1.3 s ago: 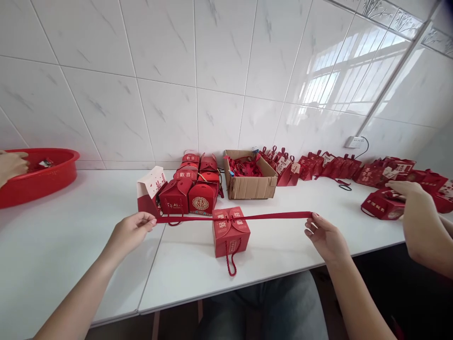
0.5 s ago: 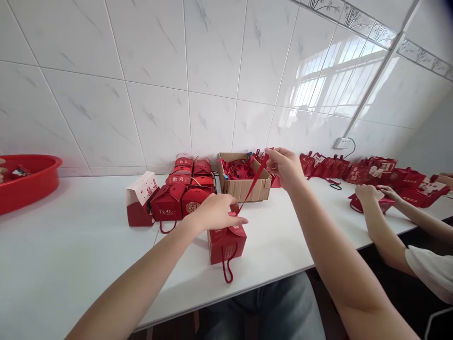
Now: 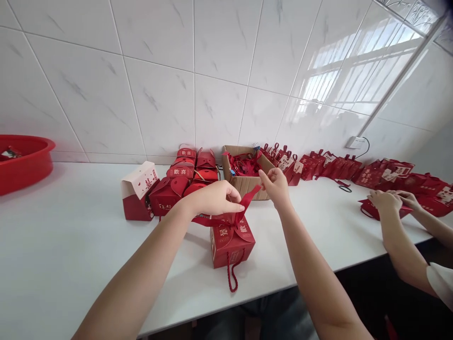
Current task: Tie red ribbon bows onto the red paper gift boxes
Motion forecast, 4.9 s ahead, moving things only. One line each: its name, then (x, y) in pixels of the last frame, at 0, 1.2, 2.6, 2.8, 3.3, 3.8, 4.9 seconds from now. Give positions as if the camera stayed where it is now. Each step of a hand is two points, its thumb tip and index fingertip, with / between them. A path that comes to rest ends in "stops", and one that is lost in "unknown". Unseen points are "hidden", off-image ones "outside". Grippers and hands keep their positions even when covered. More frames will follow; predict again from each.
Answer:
red satin ribbon: (237, 212) (238, 211) (238, 220) (239, 218) (239, 218) (238, 222) (238, 222)
left hand: (245, 209)/(238, 215) (238, 215)/(249, 199) (237, 213)/(241, 208) (237, 209)/(241, 205) (238, 205)/(240, 209) (244, 203)/(238, 210) (246, 209)/(243, 212)
right hand: (259, 171)/(269, 178) (254, 212)/(252, 208) (264, 198)/(266, 204) (248, 203)/(247, 201) (244, 208)/(241, 214) (238, 218)/(238, 221) (241, 219)/(240, 223)

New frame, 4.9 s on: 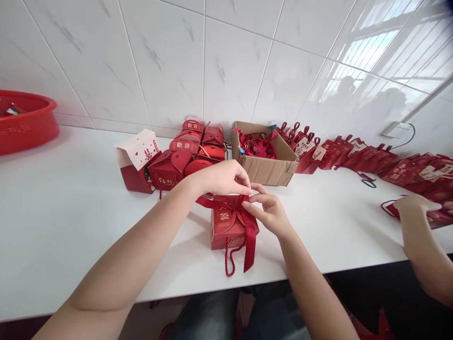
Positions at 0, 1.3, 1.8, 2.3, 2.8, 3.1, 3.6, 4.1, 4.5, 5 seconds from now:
red satin ribbon: (241, 207) (241, 205) (239, 203) (239, 207) (239, 210) (242, 219) (232, 205) (237, 209) (237, 210) (231, 207)
left hand: (252, 194)/(248, 197) (248, 192)/(246, 194) (248, 193)/(250, 194) (242, 173)/(235, 178) (229, 206)/(222, 207) (226, 203)/(221, 208) (215, 192)/(209, 199) (208, 202)/(210, 211) (202, 205)/(208, 212) (175, 224)/(179, 225)
right hand: (244, 204)/(242, 209) (241, 203)/(245, 197) (237, 204)/(243, 212) (239, 205)/(241, 214) (239, 208)/(243, 217) (240, 215)/(234, 219) (233, 208)/(236, 214) (231, 206)/(231, 207) (232, 205)/(231, 207) (235, 206)/(235, 210)

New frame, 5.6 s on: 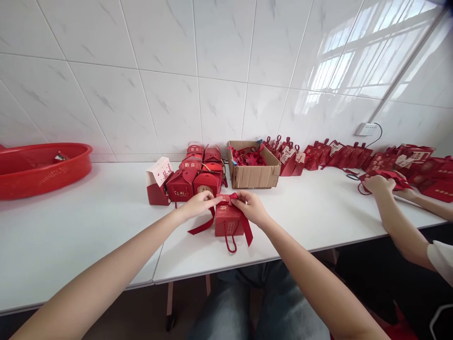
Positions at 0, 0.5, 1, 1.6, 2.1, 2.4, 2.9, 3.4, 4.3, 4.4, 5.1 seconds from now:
red paper gift box with cord handle: (230, 216) (230, 217) (230, 217) (229, 216) (229, 217) (228, 217) (227, 217) (227, 217) (228, 218) (226, 219) (224, 224)
left hand: (221, 197)/(214, 203) (221, 203)/(209, 210) (234, 187)/(233, 195) (261, 175)/(256, 186) (231, 186)/(228, 198) (230, 190)/(230, 195) (230, 198)/(229, 195) (232, 200)/(231, 198) (231, 199)/(231, 198) (231, 199)/(231, 198) (230, 207)/(224, 209)
right hand: (232, 199)/(232, 203) (232, 199)/(228, 201) (230, 199)/(226, 202) (230, 197)/(232, 208) (231, 198)/(231, 207) (230, 197)/(234, 204) (230, 198)/(241, 197) (231, 198)/(230, 197) (231, 201)/(232, 205) (230, 201)/(230, 207) (230, 203)/(227, 211)

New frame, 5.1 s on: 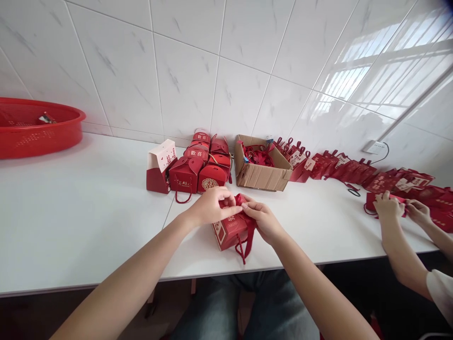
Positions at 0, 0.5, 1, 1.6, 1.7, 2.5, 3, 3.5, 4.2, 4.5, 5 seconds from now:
red satin ribbon: (243, 206) (238, 209) (236, 215) (238, 215) (238, 215) (237, 214) (236, 213) (236, 214) stops
left hand: (242, 208)/(233, 209) (238, 202)/(240, 204) (240, 208)/(240, 209) (240, 209)/(240, 210) (240, 208)/(240, 210) (235, 209)/(237, 210) (232, 208)/(234, 210) (230, 204)/(232, 210) (229, 210)/(229, 212) (225, 210)/(225, 210) (231, 209)/(228, 208)
right hand: (241, 204)/(235, 211) (244, 206)/(239, 206) (241, 224)/(239, 214) (256, 217)/(256, 205) (256, 217)/(256, 207) (244, 201)/(241, 200) (247, 216)/(237, 210) (247, 207)/(235, 215) (247, 209)/(234, 217) stops

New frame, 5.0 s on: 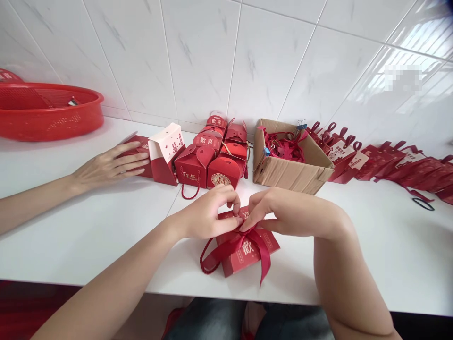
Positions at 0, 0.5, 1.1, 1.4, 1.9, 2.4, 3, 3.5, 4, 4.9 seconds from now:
red paper gift box with cord handle: (247, 244) (245, 241) (238, 250) (236, 251) (235, 252) (236, 251) stops
left hand: (239, 220)/(235, 218) (239, 221)/(237, 219) (243, 218)/(237, 220) (243, 222)/(244, 216) (250, 220)/(248, 211) (246, 216)/(246, 208) (241, 228)/(246, 229) (243, 222)/(250, 228) (243, 221)/(249, 227) (238, 219)/(246, 228)
right hand: (262, 223)/(239, 239) (267, 215)/(269, 221) (252, 231)/(263, 230) (250, 223)/(261, 220) (250, 226)/(254, 223) (254, 223)/(247, 221) (252, 227)/(253, 230) (251, 227)/(251, 230) (252, 228)/(252, 230) (261, 223)/(259, 223)

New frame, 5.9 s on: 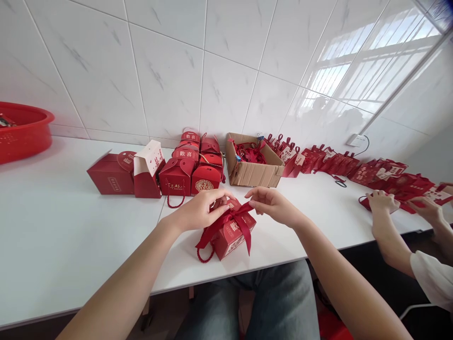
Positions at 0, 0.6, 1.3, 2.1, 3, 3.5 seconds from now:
red satin ribbon: (233, 214) (227, 217) (225, 219) (232, 215) stops
left hand: (231, 207)/(236, 203) (229, 205)/(234, 196) (224, 201)/(225, 197) (217, 213)/(223, 208) (223, 211)/(225, 206) (227, 207)/(228, 204)
right hand: (248, 203)/(246, 201) (232, 216)/(229, 217) (240, 214)/(226, 221) (247, 213)/(247, 208) (244, 209)/(250, 216) (243, 205)/(251, 215)

